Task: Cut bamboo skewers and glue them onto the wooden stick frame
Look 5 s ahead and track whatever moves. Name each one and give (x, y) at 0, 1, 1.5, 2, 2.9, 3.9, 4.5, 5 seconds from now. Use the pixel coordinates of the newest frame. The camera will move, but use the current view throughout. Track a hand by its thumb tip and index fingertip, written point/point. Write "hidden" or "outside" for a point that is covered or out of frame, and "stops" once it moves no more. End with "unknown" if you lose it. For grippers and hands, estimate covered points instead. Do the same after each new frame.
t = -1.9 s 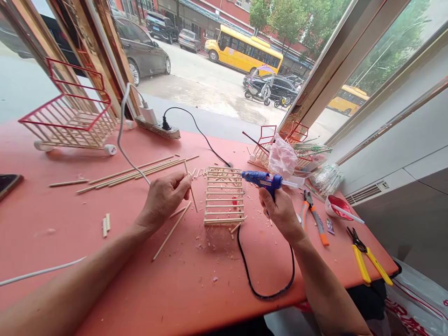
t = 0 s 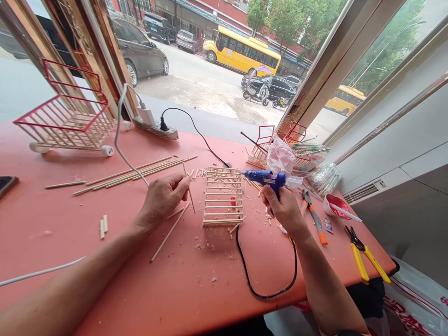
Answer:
blue hot glue gun: (268, 178) (264, 179) (264, 179) (275, 180) (265, 185) (265, 185) (269, 183) (273, 191)
right hand: (264, 184)/(266, 201) (260, 185)/(262, 201) (259, 186)/(263, 202) (270, 186)/(272, 203) (260, 191)/(267, 209) (261, 191)/(263, 203) (263, 190)/(269, 205) (270, 198)/(280, 215)

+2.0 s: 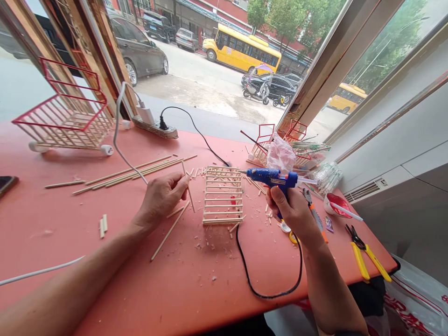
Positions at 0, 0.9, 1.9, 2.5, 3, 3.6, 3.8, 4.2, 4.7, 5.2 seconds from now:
blue hot glue gun: (275, 178) (264, 184) (265, 184) (268, 182) (273, 190) (267, 192) stops
right hand: (270, 185)/(271, 202) (260, 190)/(267, 207) (261, 190)/(262, 202) (263, 189)/(269, 204) (270, 197)/(279, 214) (263, 199)/(276, 215) stops

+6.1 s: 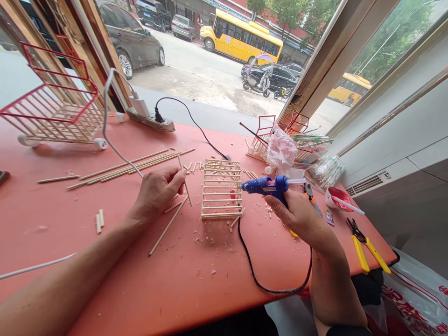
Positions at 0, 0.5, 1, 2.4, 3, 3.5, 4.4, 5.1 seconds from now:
blue hot glue gun: (268, 187) (273, 185) (271, 193) (269, 194) (269, 195) (269, 195) (270, 195) (285, 189)
right hand: (265, 194)/(276, 209) (270, 191)/(280, 208) (267, 202)/(279, 218) (265, 203)/(280, 217) (266, 203)/(277, 217) (265, 205)/(279, 217) (266, 205)/(276, 219) (284, 200)/(288, 217)

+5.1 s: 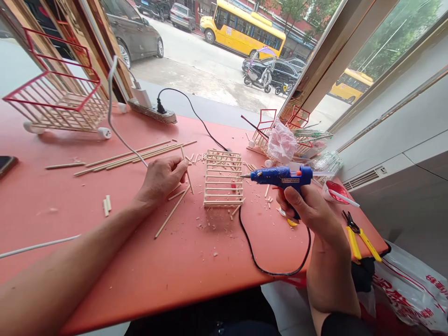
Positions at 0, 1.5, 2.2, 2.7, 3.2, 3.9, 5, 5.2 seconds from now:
blue hot glue gun: (285, 177) (271, 211) (271, 211) (271, 211) (286, 208) (351, 209) (321, 206) (321, 206)
short cut bamboo skewer: (188, 171) (187, 171) (187, 171) (187, 171) (187, 171) (187, 174) (208, 164) (227, 188)
left hand: (187, 162)/(181, 178) (186, 165)/(182, 178) (186, 164)/(182, 178) (186, 164)/(182, 177) (186, 166)/(182, 178) (188, 166)/(183, 179) (214, 154)/(202, 177) (238, 171)/(224, 186)
right hand: (284, 187)/(286, 204) (266, 216)/(264, 214) (266, 217)/(263, 214) (265, 217)/(264, 214) (277, 220)/(276, 223) (341, 214)/(351, 210) (309, 185)/(306, 180) (276, 162)/(271, 160)

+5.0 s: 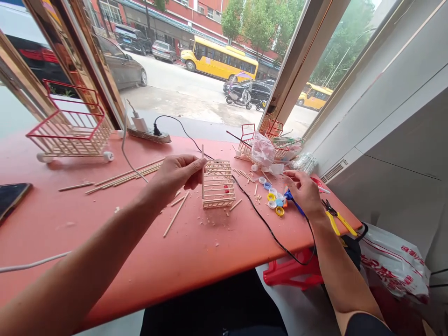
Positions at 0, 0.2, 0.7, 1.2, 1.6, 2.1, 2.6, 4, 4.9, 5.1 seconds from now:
short cut bamboo skewer: (203, 168) (220, 186) (228, 187) (228, 184) (227, 180) (228, 179) stops
left hand: (207, 160)/(199, 178) (227, 171)/(217, 184) (237, 171)/(223, 183) (236, 171)/(226, 183) (230, 168)/(226, 181) (214, 160)/(212, 171) (206, 156)/(206, 167) (207, 156)/(206, 167) (219, 184)/(221, 182) (219, 187)/(220, 185)
right hand: (284, 177)/(283, 174) (255, 162)/(252, 161) (230, 206)/(232, 152) (227, 209)/(227, 153) (227, 204)/(225, 152) unknown

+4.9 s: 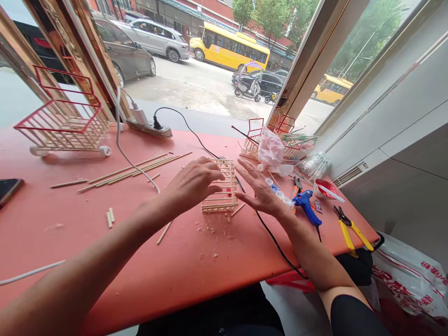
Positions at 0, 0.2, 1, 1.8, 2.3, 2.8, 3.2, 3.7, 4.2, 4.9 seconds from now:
left hand: (220, 186)/(223, 184) (220, 189)/(222, 188) (220, 192)/(222, 191) (219, 191)/(220, 188) (232, 188)/(236, 166) (232, 191)/(236, 171) (217, 183)/(223, 166) (205, 187)/(225, 169) stops
right hand: (234, 195)/(232, 166) (232, 197)/(230, 168) (231, 197)/(228, 169) (231, 200)/(233, 165) (237, 192)/(237, 164) (240, 190)/(236, 164) (229, 201)/(228, 169) (228, 200)/(227, 170) (226, 202)/(225, 170) (227, 198)/(225, 169)

